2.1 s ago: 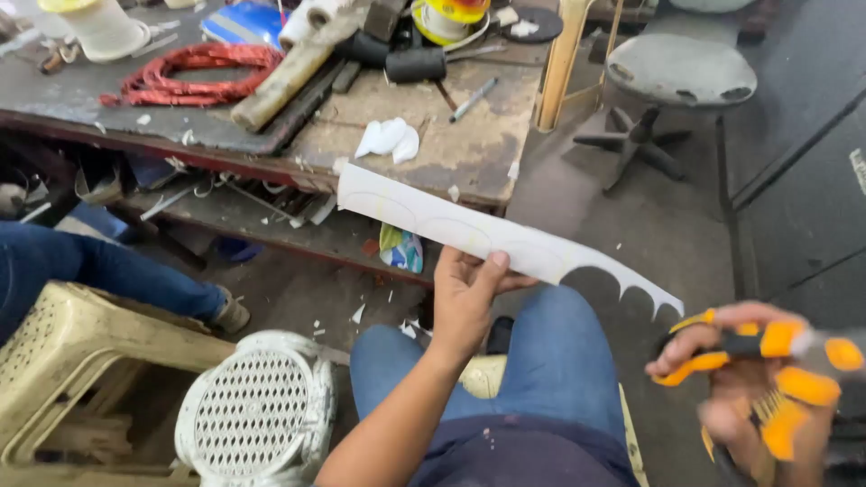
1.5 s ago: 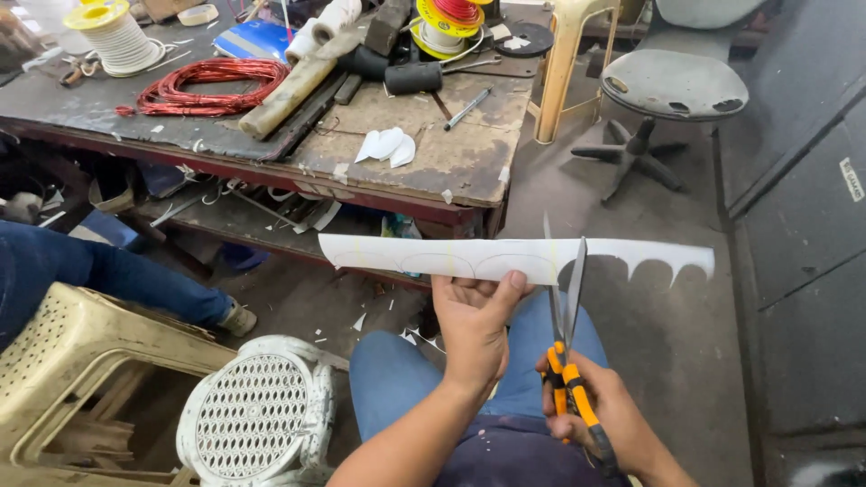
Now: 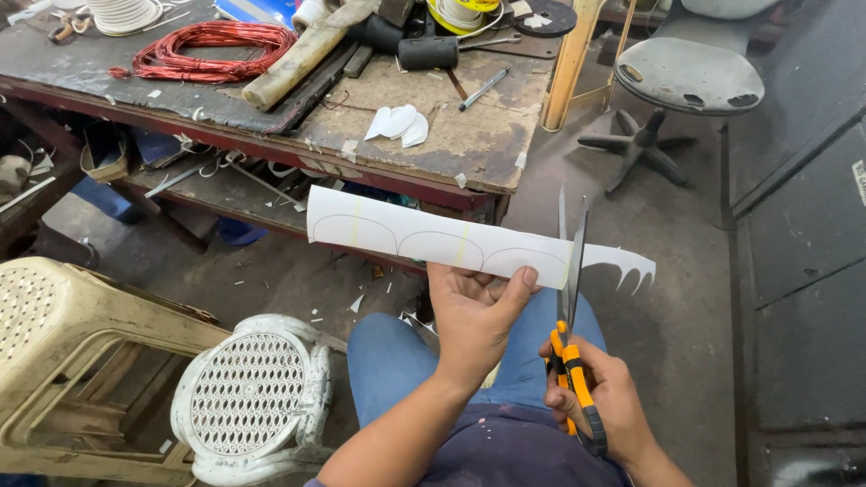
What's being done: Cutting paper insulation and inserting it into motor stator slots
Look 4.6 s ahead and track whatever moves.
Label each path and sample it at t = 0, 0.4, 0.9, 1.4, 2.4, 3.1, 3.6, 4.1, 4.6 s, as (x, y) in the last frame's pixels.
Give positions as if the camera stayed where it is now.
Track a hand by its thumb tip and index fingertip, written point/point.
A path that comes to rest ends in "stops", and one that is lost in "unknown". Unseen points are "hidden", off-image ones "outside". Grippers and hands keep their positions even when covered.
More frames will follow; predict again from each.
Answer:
white paper strip with drawn arcs: (467, 245) (472, 235) (485, 219) (501, 178) (510, 164) (534, 156) (554, 149) (599, 163) (608, 162)
left hand: (529, 275)/(480, 240) (517, 272)/(457, 217) (517, 265)/(463, 218) (529, 253)/(480, 180) (531, 249)/(490, 173) (534, 251)/(510, 169) (526, 244)/(521, 214) (542, 278)/(550, 269) (541, 278)/(544, 267)

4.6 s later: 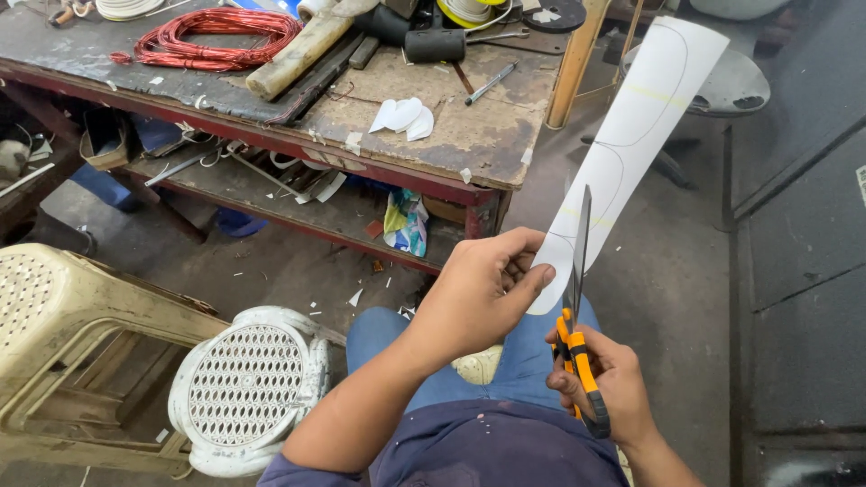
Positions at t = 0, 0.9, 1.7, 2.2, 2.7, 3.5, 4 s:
orange and black scissors: (567, 321) (562, 326) (563, 328) (566, 323) (562, 322) (562, 329) (640, 330)
white paper strip with drawn arcs: (620, 156) (661, 180) (705, 262) (718, 276) (717, 275) (587, 290) (482, 335)
small rounded white paper piece: hidden hidden (529, 260) (543, 267) (539, 266) (543, 267) (399, 125)
left hand: (548, 272)/(551, 262) (522, 273)/(542, 268) (511, 267)/(522, 274) (526, 269)/(530, 282) (521, 268)/(515, 281) (518, 266)/(524, 272) (454, 347)/(450, 348)
right hand: (547, 367)/(546, 343) (539, 380)/(546, 351) (543, 386)/(550, 355) (548, 383)/(547, 349) (537, 379)/(543, 351) (538, 380)/(548, 358) (605, 376)/(613, 359)

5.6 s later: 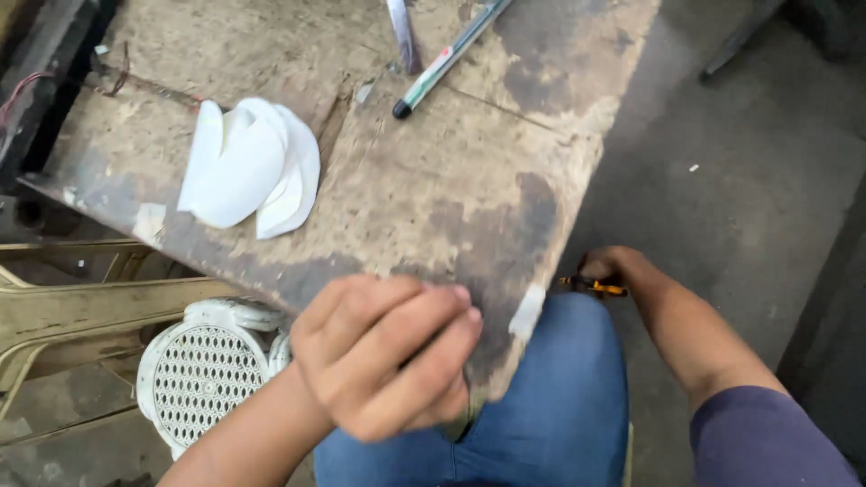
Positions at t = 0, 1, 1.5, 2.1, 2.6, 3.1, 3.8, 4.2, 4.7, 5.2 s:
orange and black scissors: (585, 283) (586, 274) (586, 270) (606, 296) (625, 332) (610, 327) (824, 247) outside outside outside
white paper strip with drawn arcs: (495, 259) (495, 259) (495, 259) (495, 259) (492, 251) (505, 252) (662, 180) (619, 282) (425, 361) (410, 438)
right hand: (582, 292)/(587, 296) (546, 290)/(548, 291) (588, 288)/(594, 285) (604, 317)/(607, 307) (612, 343)/(617, 344) (598, 342)/(603, 336) (725, 285)/(767, 252) outside outside outside

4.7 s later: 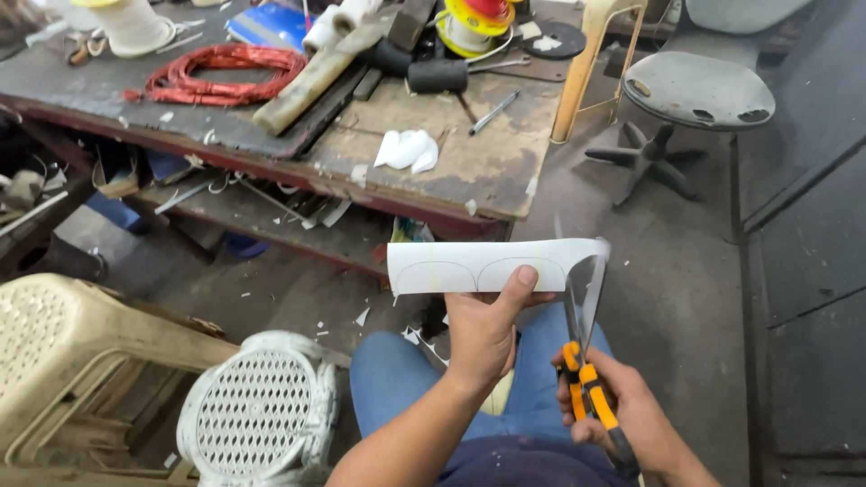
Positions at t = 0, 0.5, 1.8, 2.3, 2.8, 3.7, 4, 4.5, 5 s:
orange and black scissors: (575, 352) (573, 373) (587, 383) (586, 385) (583, 385) (579, 384) (578, 384) stops
white paper strip with drawn arcs: (487, 266) (482, 322) (497, 320) (491, 297) (505, 272) (524, 263) (530, 261) (535, 260) (538, 266)
left hand: (530, 270)/(521, 259) (539, 324)/(531, 314) (561, 331)/(546, 326) (556, 333)/(538, 329) (552, 333)/(522, 339) (548, 326)/(520, 336) (547, 322)/(515, 334) (546, 329)/(533, 310) (547, 317)/(537, 255)
right hand: (560, 421)/(552, 365) (569, 467)/(547, 387) (576, 467)/(561, 410) (572, 464)/(563, 408) (563, 459)/(562, 407) (561, 447)/(557, 417) (557, 447)/(559, 417) (550, 449)/(556, 416) (549, 448)/(552, 414)

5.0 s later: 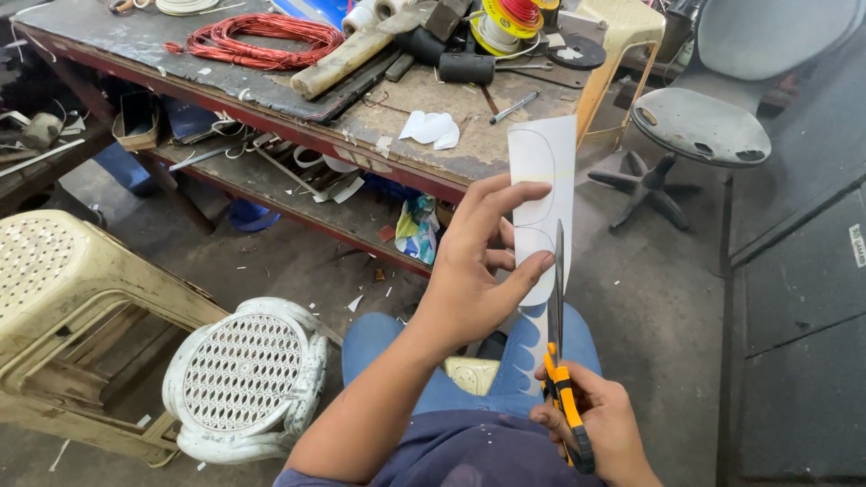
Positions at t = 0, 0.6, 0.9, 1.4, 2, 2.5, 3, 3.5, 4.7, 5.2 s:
orange and black scissors: (555, 352) (555, 350) (557, 340) (549, 338) (543, 337) (566, 331) (563, 336) (563, 320) (572, 328) (569, 328)
white paper strip with drawn arcs: (541, 214) (548, 215) (555, 230) (551, 231) (548, 242) (560, 263) (556, 267) (542, 269) (562, 309) (553, 309)
left hand: (546, 251)/(543, 193) (556, 256)/(553, 193) (560, 273)/(561, 210) (559, 275)/(557, 211) (561, 285)/(557, 215) (572, 309)/(573, 237) (566, 311)/(571, 242) (553, 306)/(557, 249) (568, 314)/(570, 284) (557, 314)/(562, 283)
right hand: (528, 405)/(534, 378) (524, 406)/(534, 379) (530, 392)/(533, 366) (519, 390)/(527, 370) (525, 383)/(524, 361) (536, 369)/(544, 366) (522, 375)/(537, 365) (533, 371)/(542, 362) (562, 397)/(537, 348) (551, 390)/(535, 354)

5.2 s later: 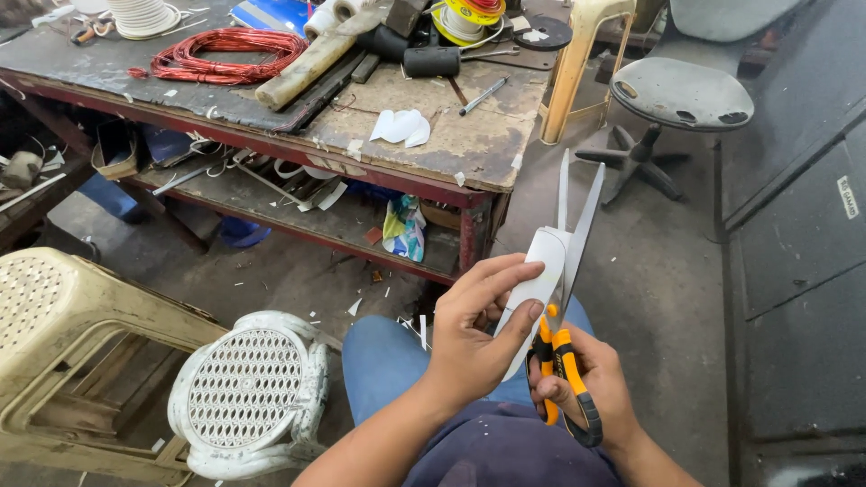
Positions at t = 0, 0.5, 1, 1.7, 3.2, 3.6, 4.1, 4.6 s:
orange and black scissors: (553, 313) (550, 320) (552, 328) (554, 337) (549, 343) (560, 335) stops
white paper strip with drawn arcs: (532, 296) (511, 300) (491, 301) (472, 306) (452, 324) (453, 300) (488, 267) (492, 274)
left hand: (535, 301)/(539, 270) (516, 303)/(527, 273) (501, 304)/(519, 277) (483, 312)/(509, 285) (470, 334)/(502, 313) (466, 311)/(484, 262) (472, 271)/(460, 257) (480, 266)/(452, 235)
right hand: (539, 377)/(524, 342) (535, 380)/(526, 352) (537, 387)/(532, 361) (538, 401)/(537, 367) (537, 411)/(538, 374) (542, 413)/(543, 358) (552, 406)/(530, 360) (562, 411)/(532, 365)

